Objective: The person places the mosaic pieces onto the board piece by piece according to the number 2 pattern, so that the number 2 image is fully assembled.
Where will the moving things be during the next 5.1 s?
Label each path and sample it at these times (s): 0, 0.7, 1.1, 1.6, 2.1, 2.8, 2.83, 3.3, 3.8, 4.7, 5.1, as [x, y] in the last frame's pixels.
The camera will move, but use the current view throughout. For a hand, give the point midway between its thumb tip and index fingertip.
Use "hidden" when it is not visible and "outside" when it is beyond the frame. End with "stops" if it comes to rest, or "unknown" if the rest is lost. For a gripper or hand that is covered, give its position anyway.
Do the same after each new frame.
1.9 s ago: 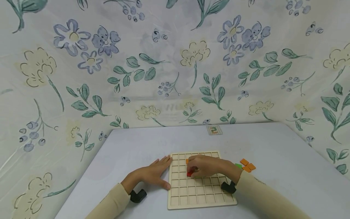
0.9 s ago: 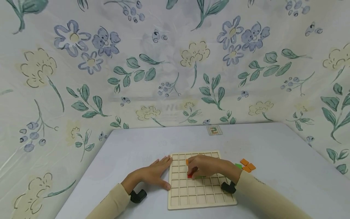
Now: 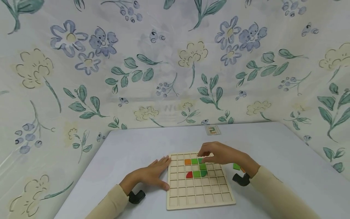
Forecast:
green square mosaic piece: [236, 167] [236, 167] [236, 167] [235, 166] [234, 166] [226, 163] [226, 163] [213, 165] [201, 171] [191, 178] [189, 180]
right hand: [192, 160] [223, 160] [225, 165] [226, 168] [225, 167] [216, 164] [216, 164] [204, 166] [192, 171] [181, 179] [180, 180]

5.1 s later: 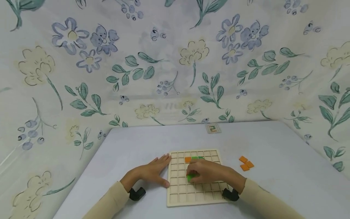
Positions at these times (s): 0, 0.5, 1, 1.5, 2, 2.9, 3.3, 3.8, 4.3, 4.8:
right hand: [180, 178] [180, 180] [180, 181] [180, 182] [180, 180] [218, 157] [229, 156] stops

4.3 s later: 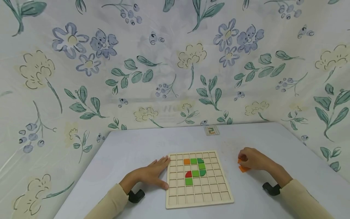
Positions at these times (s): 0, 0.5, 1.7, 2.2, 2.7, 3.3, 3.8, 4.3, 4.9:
orange square mosaic piece: [240, 161] [239, 159] [233, 159] [221, 163] [205, 176] [191, 187] [188, 190] stops
right hand: [230, 161] [228, 159] [222, 160] [211, 164] [194, 176] [180, 187] [178, 191] [179, 190] [181, 190]

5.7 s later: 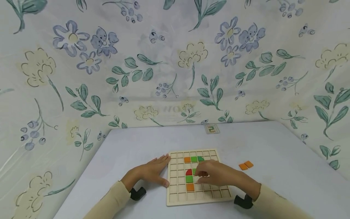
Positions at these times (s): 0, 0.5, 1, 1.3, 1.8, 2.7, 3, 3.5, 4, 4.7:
orange square mosaic piece: [249, 164] [249, 164] [249, 164] [249, 164] [247, 164] [216, 170] [208, 173] [204, 177] [200, 180] [198, 185]
right hand: [189, 179] [232, 161] [238, 165] [238, 166] [237, 164] [206, 171] [198, 174] [194, 177] [189, 181] [187, 185]

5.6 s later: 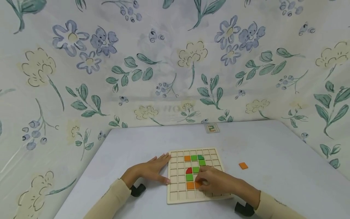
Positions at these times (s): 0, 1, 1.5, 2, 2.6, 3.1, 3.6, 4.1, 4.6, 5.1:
orange square mosaic piece: [243, 165] [243, 165] [243, 165] [243, 165] [243, 165] [243, 165] [243, 165] [239, 165] [236, 167] [225, 170]
right hand: [187, 185] [192, 180] [216, 166] [233, 163] [232, 166] [231, 167] [232, 166] [228, 166] [225, 168] [214, 171]

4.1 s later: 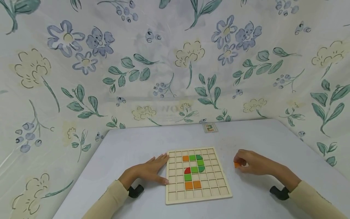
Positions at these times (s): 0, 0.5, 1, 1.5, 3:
orange square mosaic piece: [237, 165] [234, 167] [223, 170] [208, 176] [204, 184]
right hand: [226, 166] [223, 167] [213, 171] [197, 177] [193, 184]

